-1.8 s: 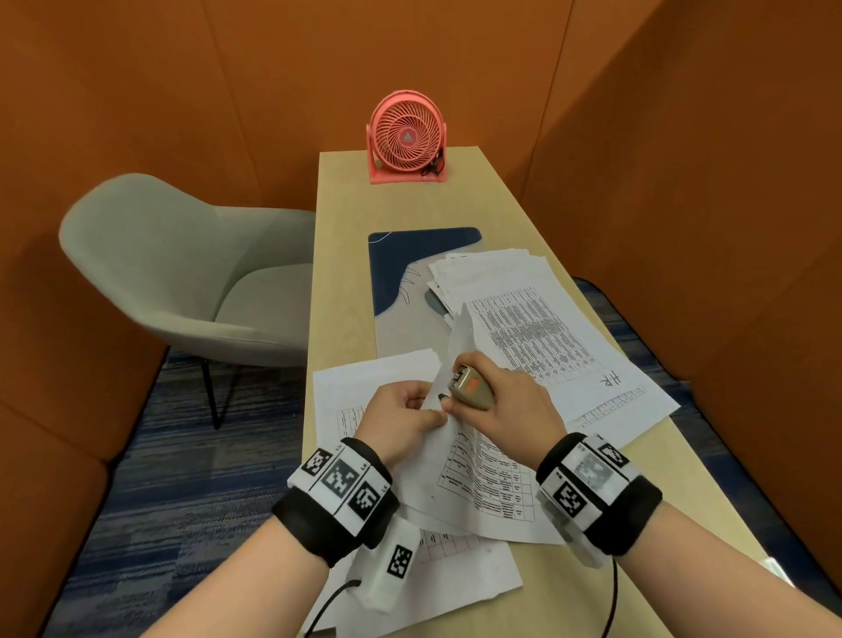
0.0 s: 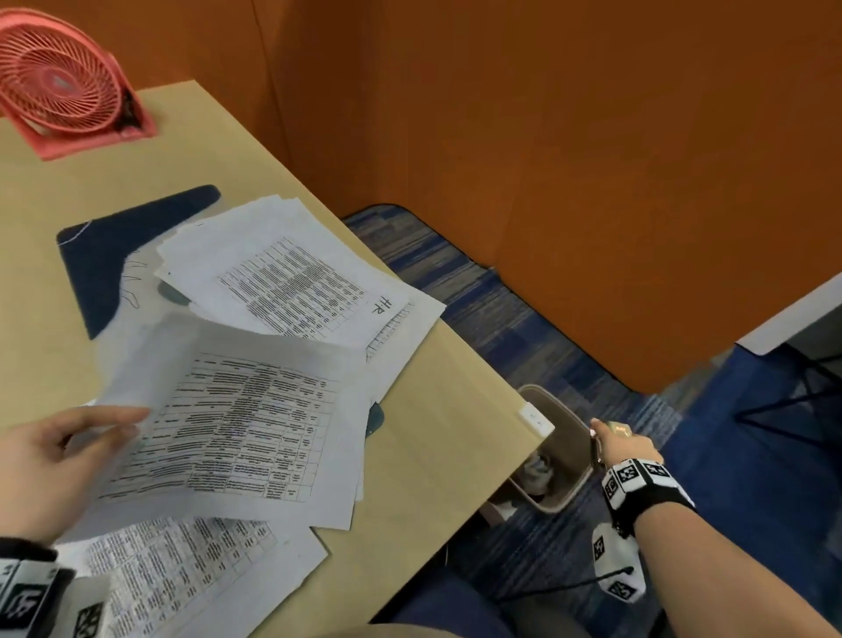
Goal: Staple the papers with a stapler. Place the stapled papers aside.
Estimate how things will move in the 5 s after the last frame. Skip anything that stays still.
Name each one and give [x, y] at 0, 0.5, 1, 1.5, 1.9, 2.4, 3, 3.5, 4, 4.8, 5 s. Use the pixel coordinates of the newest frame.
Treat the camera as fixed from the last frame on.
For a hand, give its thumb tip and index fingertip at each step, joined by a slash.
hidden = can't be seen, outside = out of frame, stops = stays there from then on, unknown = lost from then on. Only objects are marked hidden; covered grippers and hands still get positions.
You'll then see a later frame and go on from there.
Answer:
beige stapler: [608, 439] [402, 333] [368, 352] hidden hidden hidden hidden hidden hidden hidden [340, 366]
set of printed sheets: [230, 428] [214, 417] [219, 410] [226, 408] [221, 414] [229, 416] [232, 420] [205, 392] [62, 375] [130, 401] [171, 421]
left hand: [129, 428]/[138, 420] [117, 368]/[124, 341] [134, 356]/[146, 298] [136, 343]/[135, 282] [126, 351]/[150, 304] [164, 349]/[156, 319] [163, 335]/[167, 328] [95, 320]/[34, 276] outside outside [43, 389]/[51, 373]
right hand: [590, 416]/[617, 450] [399, 343]/[404, 314] [369, 345]/[357, 315] [232, 301]/[240, 276] [223, 325]/[216, 302] [221, 338]/[199, 281] [214, 329]/[199, 262] [218, 328]/[224, 318] [140, 318]/[132, 280] [181, 333]/[170, 309] [260, 313]/[272, 301]

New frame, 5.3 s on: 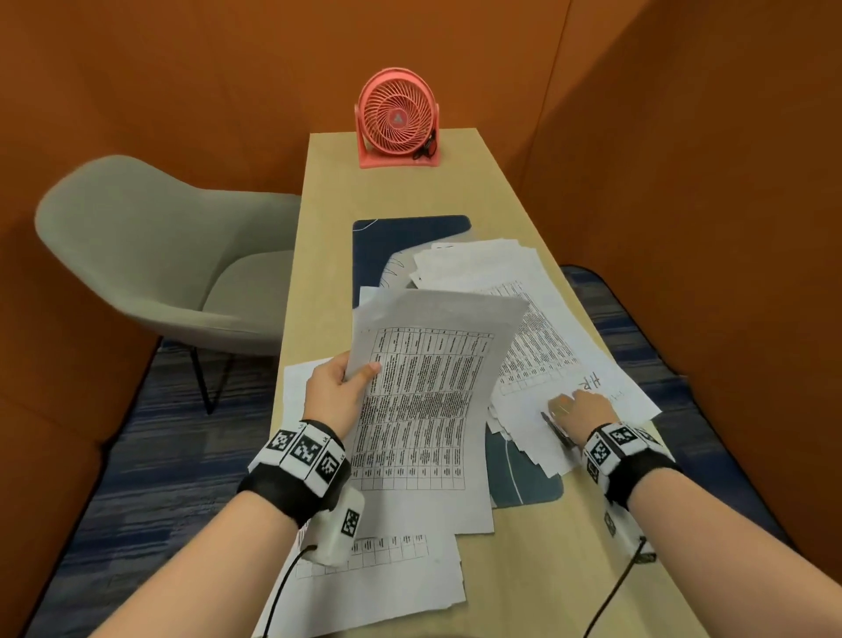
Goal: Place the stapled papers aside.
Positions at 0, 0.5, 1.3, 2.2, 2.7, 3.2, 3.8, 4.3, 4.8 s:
beige stapler: [566, 429] [586, 375] [542, 262] [560, 263] [556, 270] [465, 363] [418, 438] [417, 421] [417, 418]
set of printed sheets: [421, 408] [423, 407] [428, 418] [440, 413] [437, 422] [357, 411] [361, 479] [364, 469] [364, 461]
left hand: [374, 358]/[377, 349] [373, 360]/[378, 348] [387, 366]/[397, 364] [388, 362]/[399, 354] [381, 367]/[392, 356] [288, 360]/[298, 352] [300, 454]/[282, 443] [299, 445]/[286, 438] [302, 443]/[290, 441]
right hand: [554, 406]/[563, 411] [570, 379]/[584, 375] [529, 241]/[537, 231] [544, 251]/[578, 218] [531, 259]/[568, 232] [453, 340]/[449, 346] [393, 419]/[406, 428] [398, 405]/[404, 408] [396, 404]/[404, 405]

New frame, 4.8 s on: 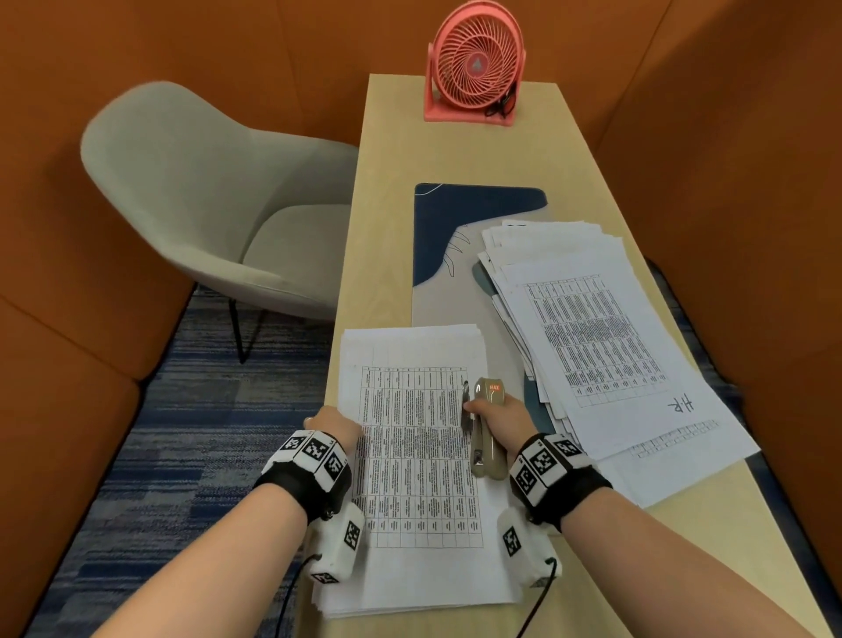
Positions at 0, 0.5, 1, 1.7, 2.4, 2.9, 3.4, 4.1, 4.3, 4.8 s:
beige stapler: [487, 426] [629, 419] [704, 439] [698, 416] [703, 408] [648, 450] [627, 435] [612, 392] [559, 401] [523, 405]
set of printed sheets marked HR: [589, 335] [589, 335] [594, 338] [599, 340] [610, 357] [584, 396] [558, 423] [552, 461] [543, 468] [525, 473]
left hand: [355, 431]/[341, 425] [510, 400]/[509, 387] [592, 412]/[556, 414] [576, 416]/[536, 376] [575, 389]/[580, 387] [548, 422]/[541, 432] [500, 490]/[486, 443] [489, 389]/[482, 401] [491, 403]/[492, 405] [485, 401]/[486, 409]
right hand: [462, 405]/[470, 407] [610, 391]/[617, 398] [682, 416]/[686, 419] [679, 388]/[692, 404] [684, 386]/[686, 393] [614, 437]/[620, 439] [607, 415]/[609, 414] [590, 406]/[602, 381] [537, 412]/[548, 376] [491, 409]/[516, 379]

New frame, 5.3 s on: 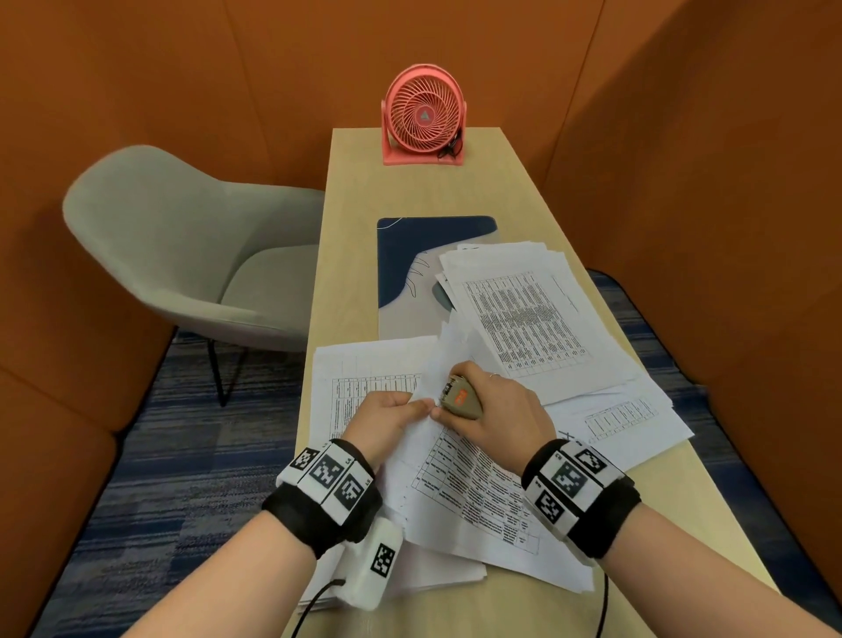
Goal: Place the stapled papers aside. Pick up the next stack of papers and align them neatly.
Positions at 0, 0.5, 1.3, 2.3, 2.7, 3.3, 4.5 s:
beige stapler: [462, 399] [451, 413] [473, 420] outside outside outside hidden
set of printed sheets marked HR: [480, 471] [480, 478] [468, 474] [522, 456] [517, 457] [512, 457] [505, 456]
left hand: [433, 404]/[436, 416] [431, 406]/[434, 414] [438, 423]/[441, 414] [452, 420]/[476, 360] unknown
right hand: [427, 407]/[448, 377] [421, 422]/[438, 393] [430, 416]/[448, 405] [805, 558]/outside outside outside [556, 438]/[562, 419]

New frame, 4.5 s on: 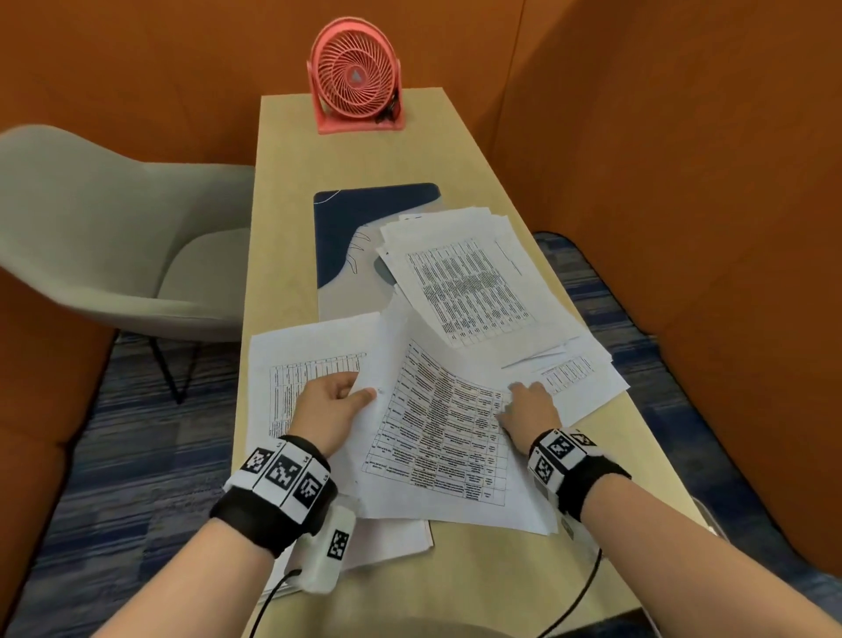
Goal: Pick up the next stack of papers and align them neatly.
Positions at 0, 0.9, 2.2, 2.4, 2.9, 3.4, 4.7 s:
beige stapler: hidden [523, 418] [523, 418] [523, 418] [523, 418] hidden [546, 443]
left hand: [372, 388]/[376, 378] [385, 393]/[395, 384] [405, 392]/[398, 378] [404, 392]/[400, 377] [417, 399]/[411, 378] [400, 392]/[396, 377] [370, 385]/[369, 372]
right hand: [498, 403]/[505, 384] [404, 388]/[405, 387] [404, 403]/[410, 399] [407, 401]/[412, 399] [408, 403]/[420, 411] [425, 400]/[432, 405] [529, 403]/[542, 387]

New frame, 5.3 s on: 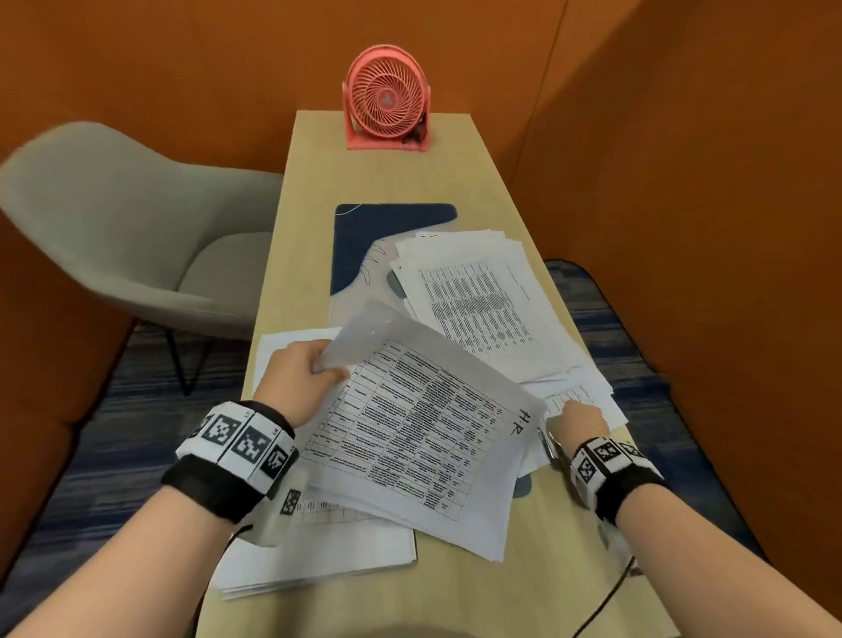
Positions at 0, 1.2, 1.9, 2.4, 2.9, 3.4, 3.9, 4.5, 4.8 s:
beige stapler: [555, 441] hidden [577, 472] [577, 472] [577, 472] [577, 472] [577, 456] [597, 260] [458, 288]
set of printed sheets marked HR: [414, 428] [408, 434] [386, 340] [364, 361] [371, 357] [426, 410] [431, 423] [437, 424] [428, 436]
left hand: [346, 366]/[347, 351] [371, 363]/[375, 333] [308, 330]/[293, 305] [302, 318]/[300, 299] [315, 315]/[300, 294] [384, 359]/[372, 355] [392, 369]/[380, 362] [407, 375]/[393, 392] [404, 380]/[379, 407]
right hand: [558, 415]/[564, 420] [410, 343]/[418, 296] [463, 315]/[456, 292] [418, 342]/[419, 327] [428, 322]/[428, 308] [585, 411]/[594, 397] [558, 448]/[578, 467] [523, 234]/[558, 212] [440, 257]/[456, 243]

